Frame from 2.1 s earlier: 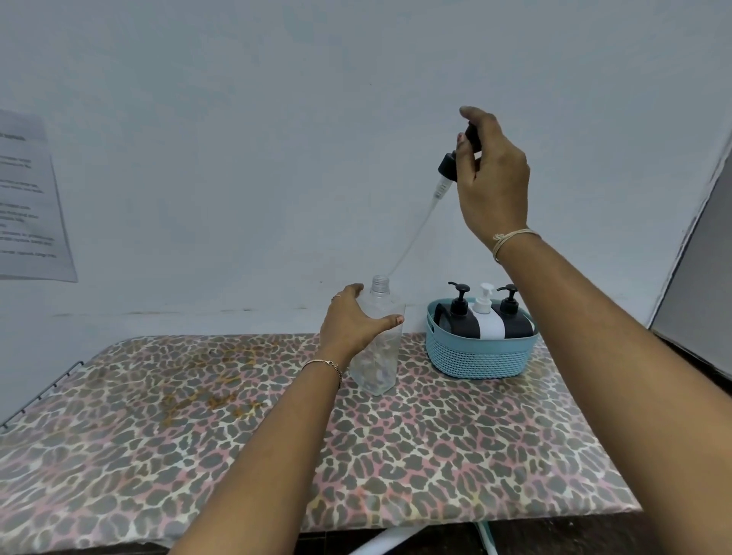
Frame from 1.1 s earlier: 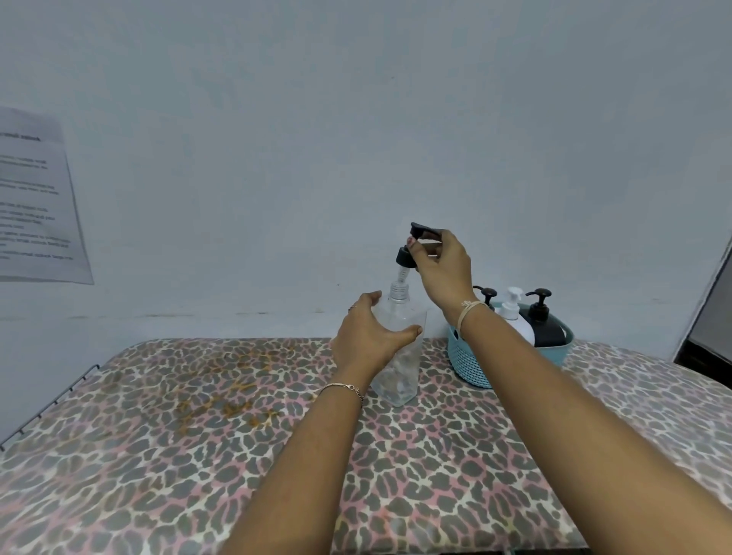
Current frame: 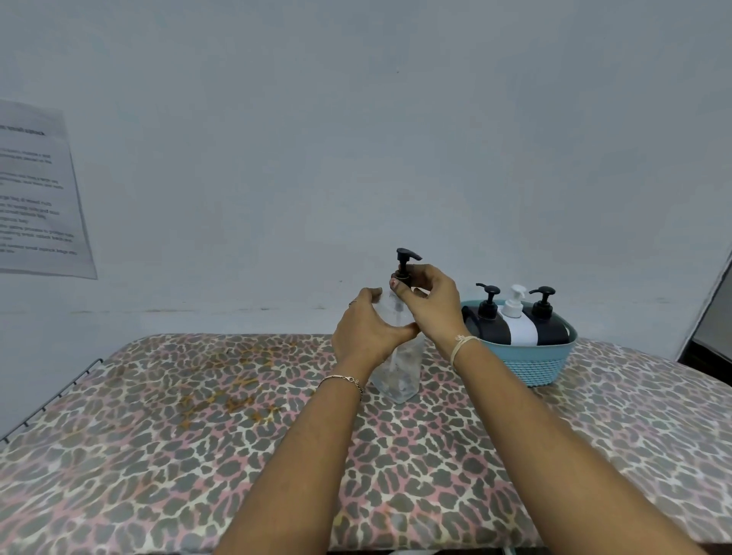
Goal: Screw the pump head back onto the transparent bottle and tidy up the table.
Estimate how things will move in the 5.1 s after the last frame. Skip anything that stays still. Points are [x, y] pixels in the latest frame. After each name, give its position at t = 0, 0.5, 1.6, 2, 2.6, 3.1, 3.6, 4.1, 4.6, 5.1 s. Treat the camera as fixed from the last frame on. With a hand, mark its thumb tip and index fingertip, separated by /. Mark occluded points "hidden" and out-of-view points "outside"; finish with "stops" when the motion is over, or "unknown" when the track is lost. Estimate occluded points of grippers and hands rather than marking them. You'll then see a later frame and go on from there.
transparent bottle: [398, 349] [397, 349] [398, 350] [398, 351] [400, 351] [400, 331] [399, 318] stops
left hand: [421, 323]/[379, 289] [420, 324]/[378, 290] [421, 325]/[380, 290] [420, 322]/[380, 289] [417, 323]/[383, 287] [426, 317]/[386, 288] [422, 309]/[382, 292] [423, 305]/[383, 292] [414, 316]/[388, 291] [416, 315]/[385, 294]
right hand: [392, 282]/[401, 271] [389, 296]/[413, 272] [397, 280]/[403, 272] [402, 282]/[405, 271] [410, 282]/[411, 268] [405, 279]/[400, 269] [392, 285]/[405, 277] [396, 289]/[402, 282] [400, 288]/[396, 279] [403, 286]/[411, 287]

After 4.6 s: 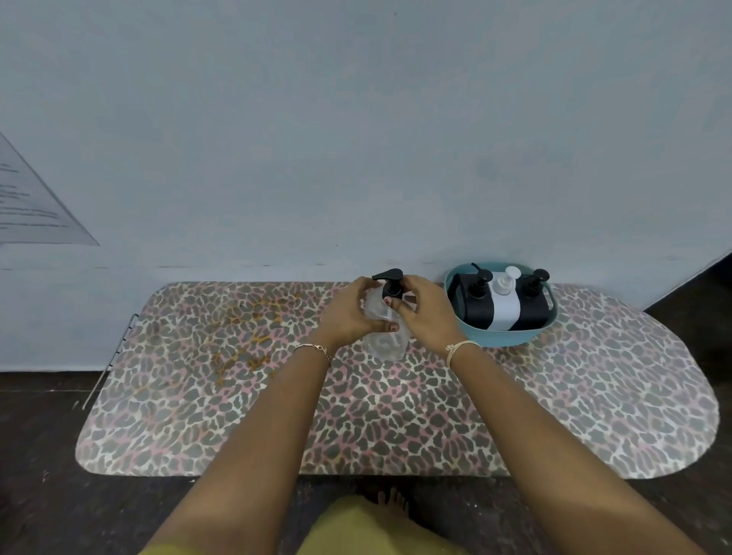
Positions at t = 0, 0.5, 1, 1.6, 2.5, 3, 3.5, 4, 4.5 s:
black pump head with dip tube: [392, 284] [393, 288] [392, 288] [392, 289] [537, 314] [684, 293] [655, 258] [628, 250] [626, 254]
transparent bottle: [385, 324] [383, 324] [381, 322] [388, 324] [512, 362] [635, 331] [623, 292] [608, 281] [607, 285]
left hand: [400, 327]/[380, 284] [401, 326]/[376, 291] [398, 316]/[374, 294] [404, 325]/[375, 290] [501, 353]/[481, 298] [503, 310]/[478, 283] [500, 297]/[477, 278] [490, 290]/[469, 280] [488, 289]/[469, 283]
right hand: [388, 299]/[386, 284] [391, 296]/[400, 291] [394, 298]/[400, 293] [394, 319]/[396, 282] [490, 365]/[528, 338] [611, 333]/[652, 335] [597, 293]/[633, 298] [582, 282]/[617, 289] [580, 287]/[621, 293]

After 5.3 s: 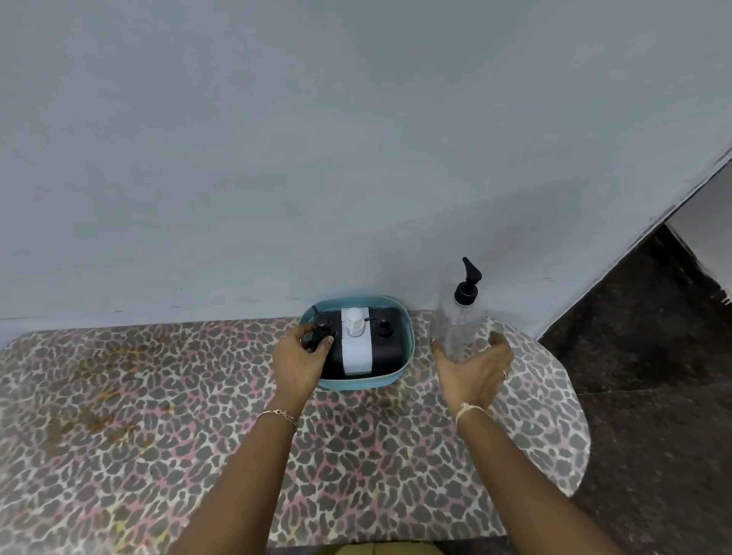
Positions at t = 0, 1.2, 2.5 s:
left hand: [330, 336]/[315, 323] [326, 372]/[323, 314] [343, 372]/[338, 304]
right hand: [432, 343]/[493, 340] [378, 372]/[383, 310] [364, 364]/[383, 307]

